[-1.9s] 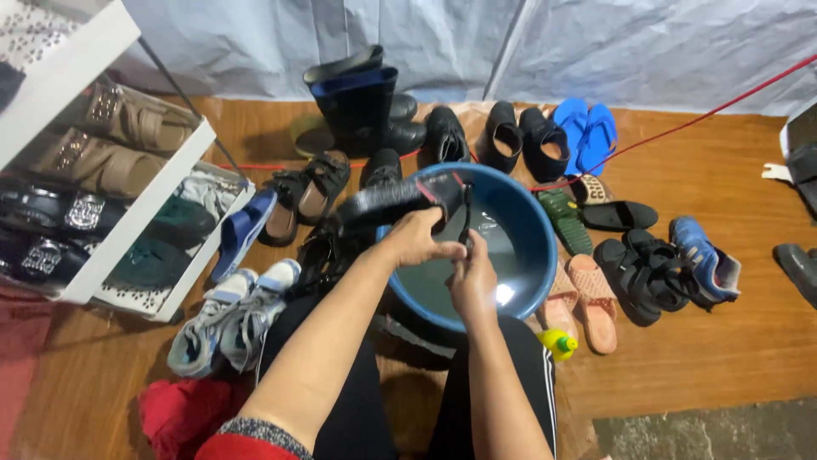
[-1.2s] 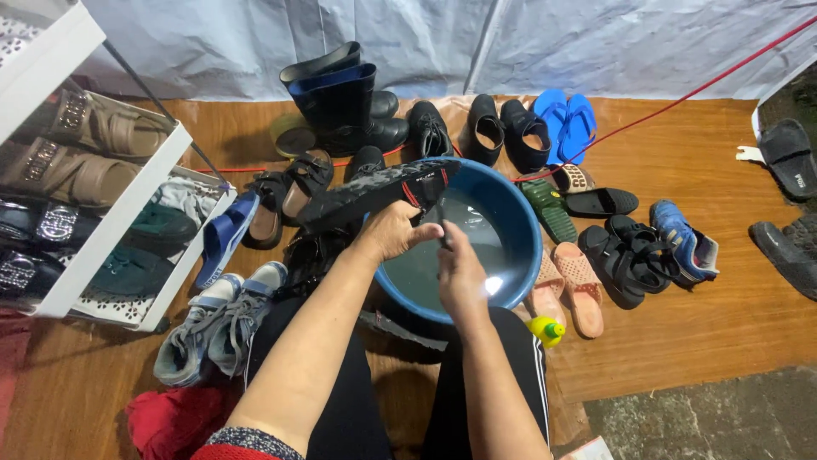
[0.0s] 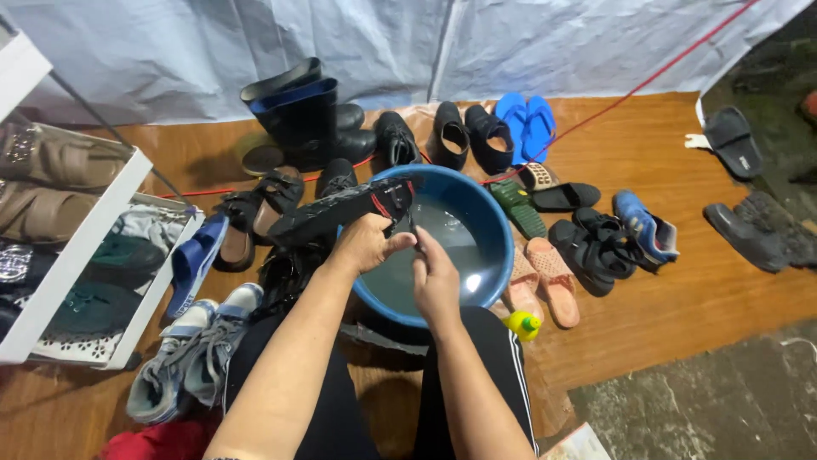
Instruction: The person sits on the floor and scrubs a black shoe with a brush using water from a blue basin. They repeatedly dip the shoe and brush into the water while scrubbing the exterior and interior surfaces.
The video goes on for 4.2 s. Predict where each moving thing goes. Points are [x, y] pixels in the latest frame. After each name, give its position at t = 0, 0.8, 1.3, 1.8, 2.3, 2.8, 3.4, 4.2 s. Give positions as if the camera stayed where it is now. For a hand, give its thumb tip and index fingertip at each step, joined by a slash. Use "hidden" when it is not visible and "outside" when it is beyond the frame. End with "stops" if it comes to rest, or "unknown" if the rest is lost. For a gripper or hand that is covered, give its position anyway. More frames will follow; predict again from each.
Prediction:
black slide sandal with red trim: [351, 208] [349, 211] [348, 207] [350, 210] [368, 217] [373, 222] [372, 217] [380, 228]
black toothbrush: [414, 225] [433, 215] [428, 215] [400, 234] [406, 234] [416, 227] [386, 243] [418, 222]
left hand: [415, 238]/[391, 239] [418, 240]/[393, 242] [407, 227]/[388, 239] [370, 194]/[394, 211] [363, 183]/[399, 187] [341, 175]/[400, 177] [350, 173]/[380, 179] [382, 217]/[382, 205]
right hand: [419, 257]/[416, 228] [437, 250]/[437, 222] [433, 249]/[435, 221] [405, 264]/[400, 234] [412, 262]/[407, 234] [426, 258]/[424, 233] [398, 271]/[390, 246] [425, 252]/[434, 225]

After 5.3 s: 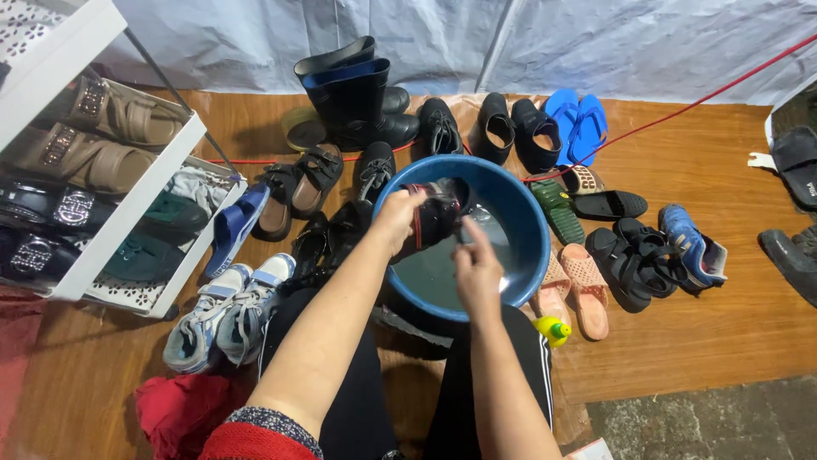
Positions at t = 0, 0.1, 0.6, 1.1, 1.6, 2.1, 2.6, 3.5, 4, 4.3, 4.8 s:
black slide sandal with red trim: [424, 217] [418, 213] [408, 212] [411, 216] [424, 198] [427, 217] [369, 213] [410, 203] [413, 212] [413, 213] [409, 198]
black toothbrush: [460, 222] [429, 233] [447, 224] [449, 225] [428, 219] [459, 249] [458, 243] [434, 224] [441, 233] [446, 230] [430, 234]
left hand: [428, 190]/[428, 195] [408, 170]/[419, 186] [396, 157]/[408, 174] [413, 177]/[410, 184] [414, 169]/[423, 175] [449, 196]/[442, 193] [410, 213]/[403, 214] [410, 172]/[403, 180] [420, 186]/[416, 190] [420, 188]/[417, 191] [414, 180]/[410, 184]
right hand: [463, 249]/[466, 221] [437, 262]/[434, 232] [454, 255]/[451, 226] [457, 259]/[455, 229] [442, 259]/[438, 227] [459, 272]/[462, 242] [459, 268]/[459, 251] [437, 249]/[434, 219] [442, 264]/[441, 234] [449, 263]/[447, 236] [433, 272]/[434, 244]

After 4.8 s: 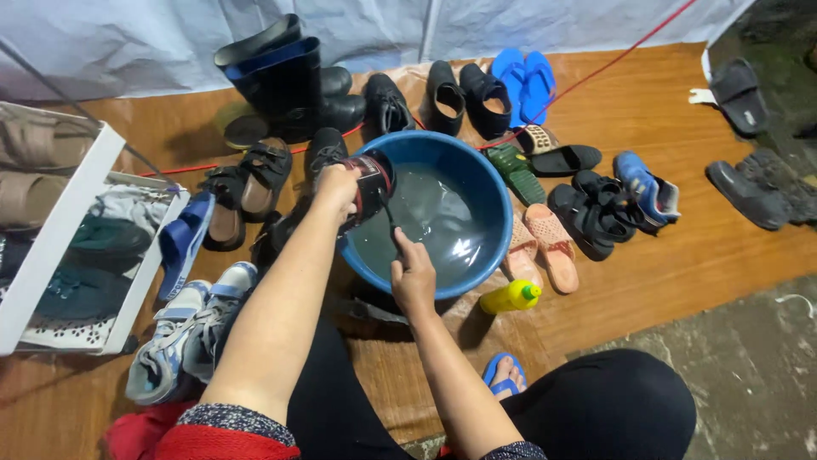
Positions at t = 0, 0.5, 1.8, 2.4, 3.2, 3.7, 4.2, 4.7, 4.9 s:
black slide sandal with red trim: [363, 187] [368, 186] [374, 184] [376, 194] [368, 189] [372, 197] [355, 192] [339, 172] [341, 175]
black toothbrush: [391, 222] [399, 231] [393, 222] [403, 220] [384, 229] [402, 224] [428, 210] [417, 222] [421, 195]
left hand: [365, 167]/[361, 171] [374, 155]/[361, 159] [372, 160]/[369, 165] [388, 165]/[380, 174] [364, 160]/[362, 169] [365, 164]/[366, 171] [373, 165]/[370, 172] [380, 197]/[368, 196] [384, 197]/[371, 198]
right hand: [399, 261]/[396, 232] [409, 274]/[404, 241] [402, 252]/[396, 226] [408, 251]/[404, 222] [392, 264]/[387, 234] [408, 256]/[404, 228] [434, 245]/[434, 219] [432, 251]/[423, 231] [434, 231]/[426, 204]

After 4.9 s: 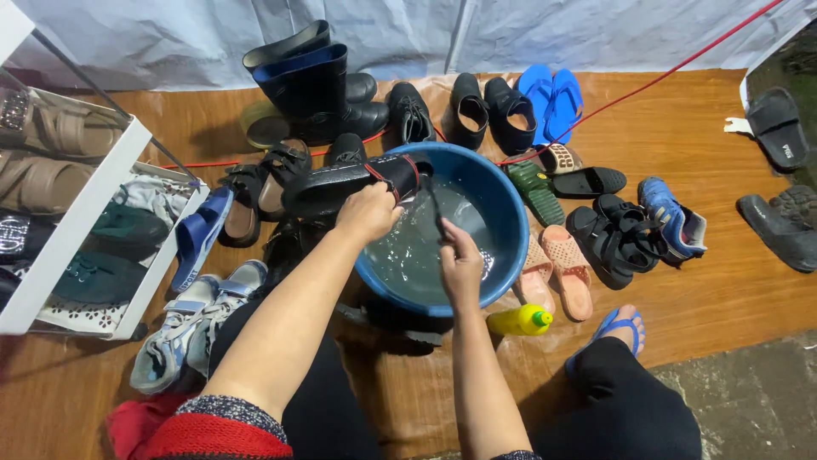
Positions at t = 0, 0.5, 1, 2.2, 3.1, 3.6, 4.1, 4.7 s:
black slide sandal with red trim: [357, 185] [370, 180] [379, 185] [384, 194] [405, 208] [399, 198] stops
black toothbrush: [437, 211] [446, 215] [439, 219] [447, 216] [444, 218] [414, 226] [433, 225] [434, 220]
left hand: [399, 210]/[386, 210] [400, 216]/[397, 219] [409, 225]/[405, 226] [421, 223]/[408, 223] [413, 209]/[419, 194] [401, 197]/[405, 179] [395, 193]/[398, 174] [402, 176]/[397, 174]
right hand: [447, 248]/[441, 221] [454, 245]/[449, 221] [447, 246]/[440, 221] [454, 245]/[448, 221] [448, 247]/[445, 224] [423, 255]/[417, 230] [438, 255]/[435, 229] [441, 256]/[439, 230]

